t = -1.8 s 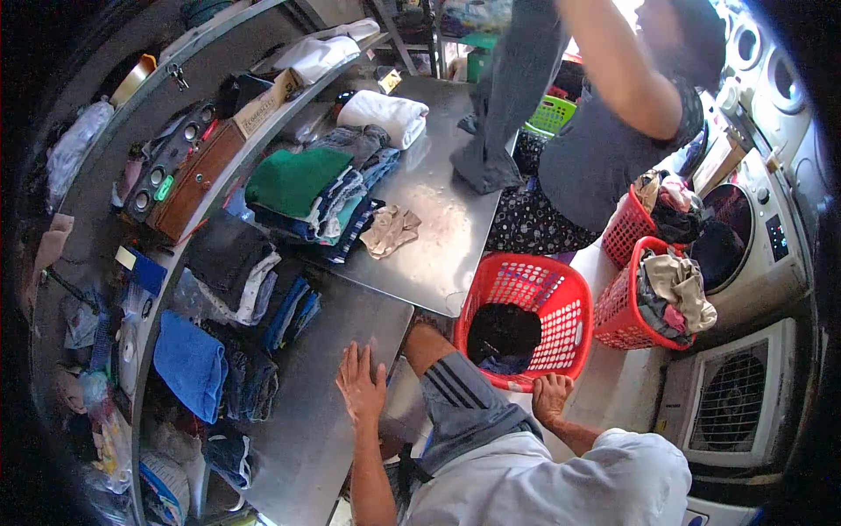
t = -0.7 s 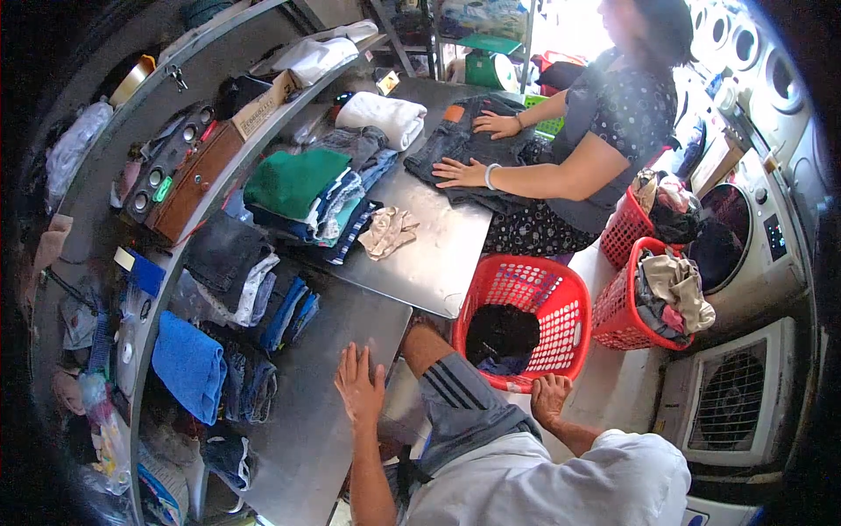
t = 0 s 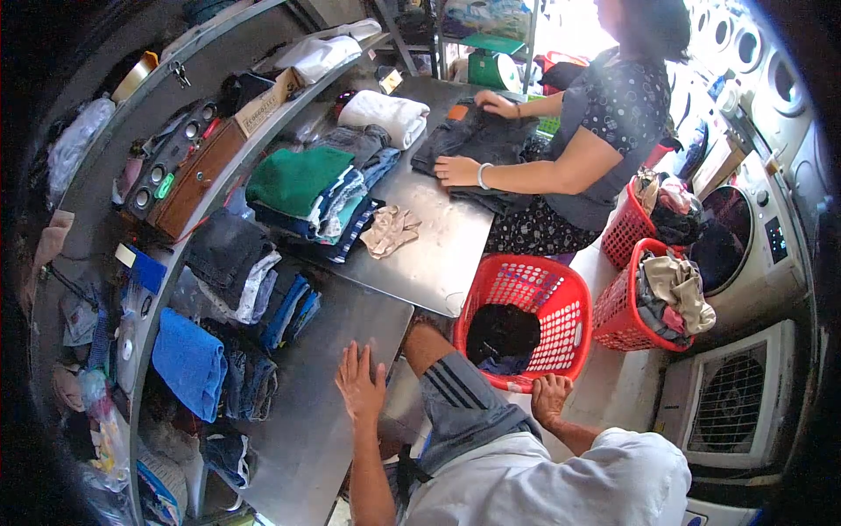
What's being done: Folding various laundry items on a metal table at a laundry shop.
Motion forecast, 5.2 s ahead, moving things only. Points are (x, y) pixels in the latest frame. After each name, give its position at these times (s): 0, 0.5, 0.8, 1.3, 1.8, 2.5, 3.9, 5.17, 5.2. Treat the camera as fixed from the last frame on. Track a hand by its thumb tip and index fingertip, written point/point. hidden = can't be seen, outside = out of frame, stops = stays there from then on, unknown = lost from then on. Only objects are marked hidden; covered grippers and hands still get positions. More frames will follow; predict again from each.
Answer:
black jacket with striped trim: (505, 330) (505, 330) (505, 330) (505, 330) (505, 330) (517, 329) (435, 266) (239, 442) (235, 445)
right hand: (537, 381)/(539, 383) (537, 381)/(539, 383) (536, 382)/(539, 383) (537, 382)/(540, 384) (537, 384)/(540, 385) (485, 353)/(492, 337) (551, 165)/(500, 147) (376, 332)/(366, 310) (367, 327)/(359, 306)

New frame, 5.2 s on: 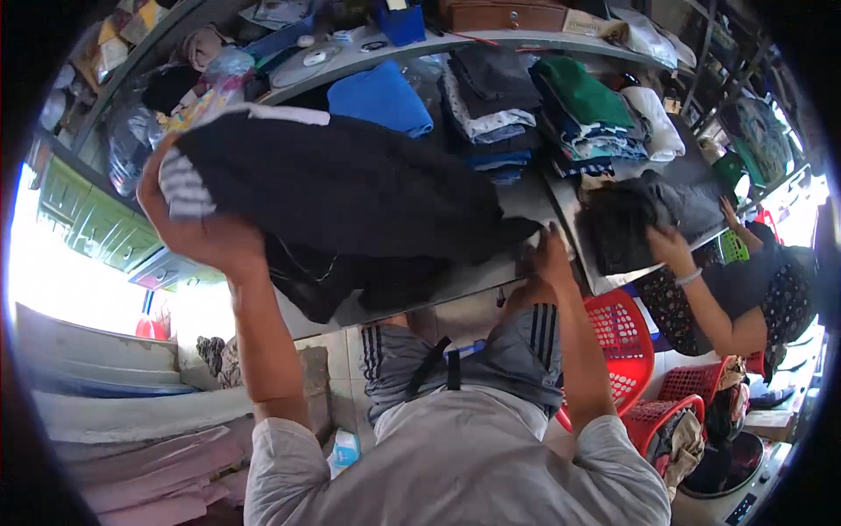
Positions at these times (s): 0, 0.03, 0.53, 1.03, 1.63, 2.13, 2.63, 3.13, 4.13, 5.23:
black jacket with striped trim: (361, 204) (357, 203) (473, 163) (458, 247) (450, 268) (431, 252) (438, 250) (430, 260) (423, 259) (445, 107)
left hand: (186, 168)/(168, 152) (201, 150)/(180, 130) (442, 189)/(356, 125) (327, 158)/(308, 113) (345, 341)/(346, 330) (299, 256)/(291, 247) (356, 275)/(353, 270) (339, 273)/(327, 269) (297, 274)/(296, 273) (95, 100)/(105, 93)
right hand: (530, 245)/(538, 224) (532, 235)/(541, 216) (547, 54)/(508, 40) (600, 178)/(591, 163) (555, 304)/(561, 277) (542, 242)/(549, 224) (557, 242)/(550, 223) (521, 250)/(524, 238) (499, 242)/(502, 234) (711, 63)/(694, 37)

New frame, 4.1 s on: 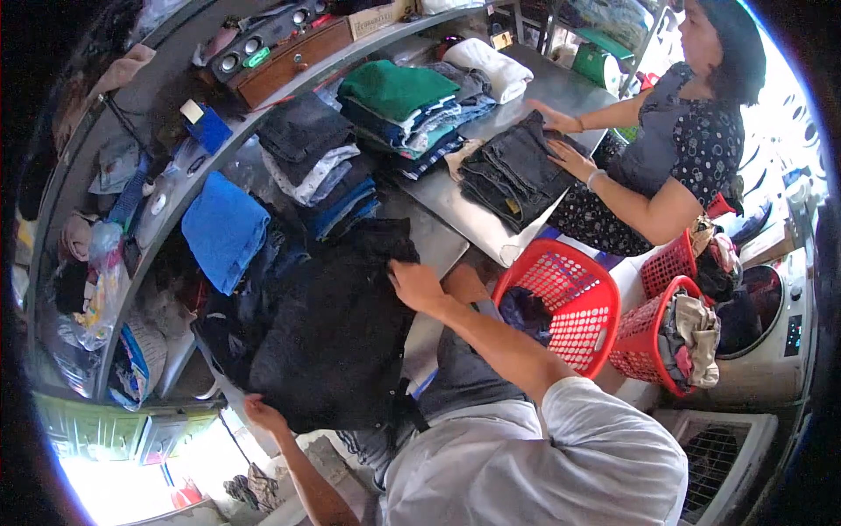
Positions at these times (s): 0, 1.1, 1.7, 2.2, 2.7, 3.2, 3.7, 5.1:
black jacket with striped trim: (335, 329) (209, 246) hidden (354, 417) (364, 382) (378, 342) (359, 333) (338, 346)
right hand: (391, 274)/(391, 265) outside (741, 60)/(708, 34) (602, 385)/(579, 355) (471, 288)/(458, 281) (431, 271)/(426, 265) (459, 240)/(443, 231) (458, 336)/(444, 315)

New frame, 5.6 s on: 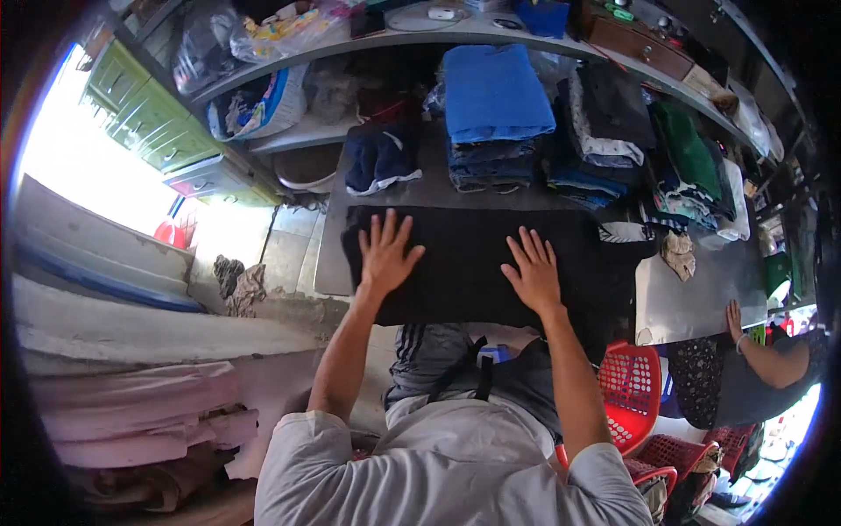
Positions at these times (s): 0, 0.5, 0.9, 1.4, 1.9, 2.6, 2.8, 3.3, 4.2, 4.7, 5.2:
black jacket with striped trim: (473, 266) (485, 272) (480, 267) (492, 269) (498, 272) (492, 269) (494, 271) (497, 267) (520, 263) stops
left hand: (424, 250)/(412, 220) (366, 238)/(358, 209) (364, 232)/(357, 205) (362, 230)/(356, 204) (361, 229)/(355, 204) (363, 229)/(356, 204) (362, 230)/(356, 204) (364, 230)/(357, 204) (375, 216)/(369, 194) (367, 214)/(362, 197) (357, 242)/(361, 223)
right hand: (504, 265)/(511, 238) (592, 275)/(588, 262) (606, 271)/(592, 247) (626, 279)/(629, 259) (625, 267)/(620, 254) (625, 282)/(625, 267) (620, 288)/(620, 275) (624, 259)/(621, 257) (542, 240)/(571, 225) (542, 238)/(570, 222) (543, 234)/(571, 218)

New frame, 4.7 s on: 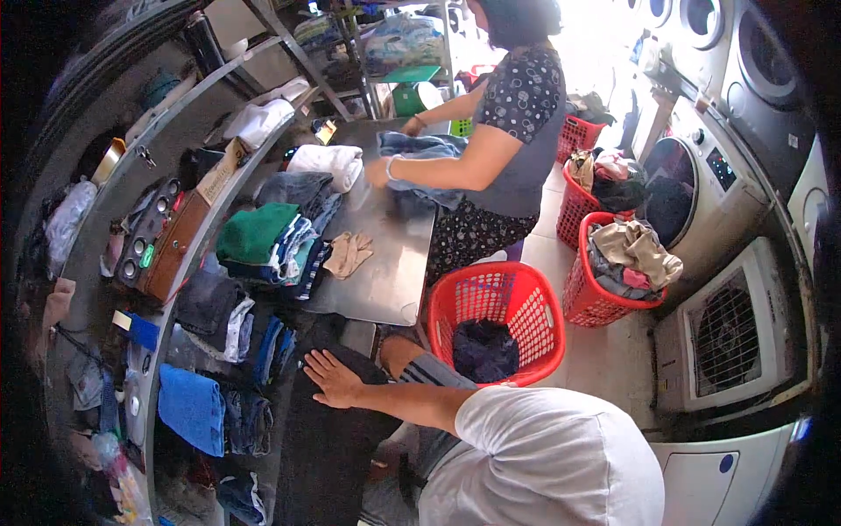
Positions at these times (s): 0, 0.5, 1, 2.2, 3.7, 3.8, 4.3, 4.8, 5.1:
black jacket with striped trim: (326, 427) (326, 427) (326, 427) (309, 452) (310, 467) (306, 463) (316, 458) (312, 473) (315, 464)
left hand: (285, 517)/(270, 516) outside/(290, 524) (300, 524)/(282, 525) (365, 496)/(339, 478) outside outside outside outside outside
right hand: (314, 396)/(305, 366) (312, 394)/(303, 363) (366, 402)/(344, 388) (339, 367)/(337, 374) (344, 436)/(325, 428) (343, 431)/(324, 420) (325, 323)/(341, 307) (338, 384)/(307, 368) (353, 426)/(319, 393)

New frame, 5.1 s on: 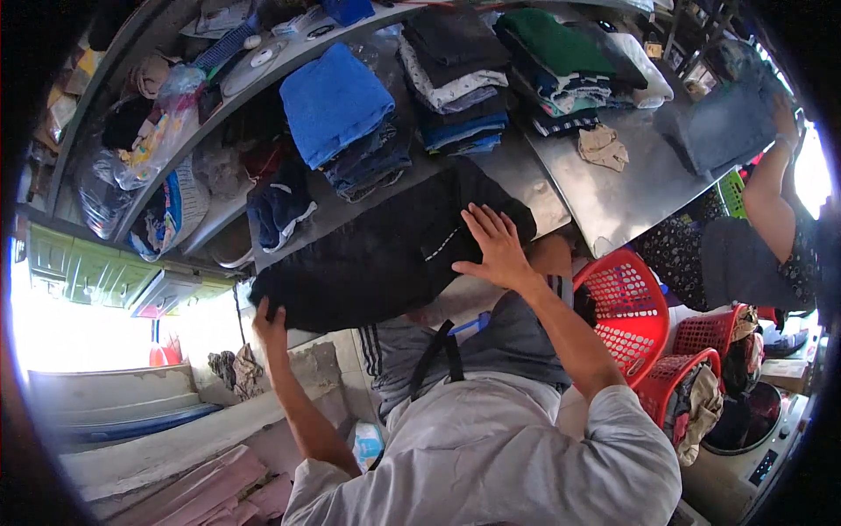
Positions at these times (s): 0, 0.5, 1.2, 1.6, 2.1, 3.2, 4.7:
black jacket with striped trim: (388, 256) (418, 235) (428, 214) (438, 230) (427, 242) (444, 37) (444, 37)
navy blue garment: (585, 308) (585, 308) (585, 308) (585, 308) (585, 308) (585, 308) (627, 281)
left hand: (284, 308)/(268, 294) (466, 278)/(462, 255) (470, 242)/(452, 228) (457, 246)/(458, 223) (422, 261)/(396, 230) (434, 83)/(406, 51) (520, 253)/(529, 227)
right hand: (459, 265)/(468, 210) (459, 237)/(469, 201) (419, 270)/(422, 242) (443, 309)/(452, 305) (442, 263)/(456, 229) (596, 201)/(608, 180) (630, 298)/(622, 300)

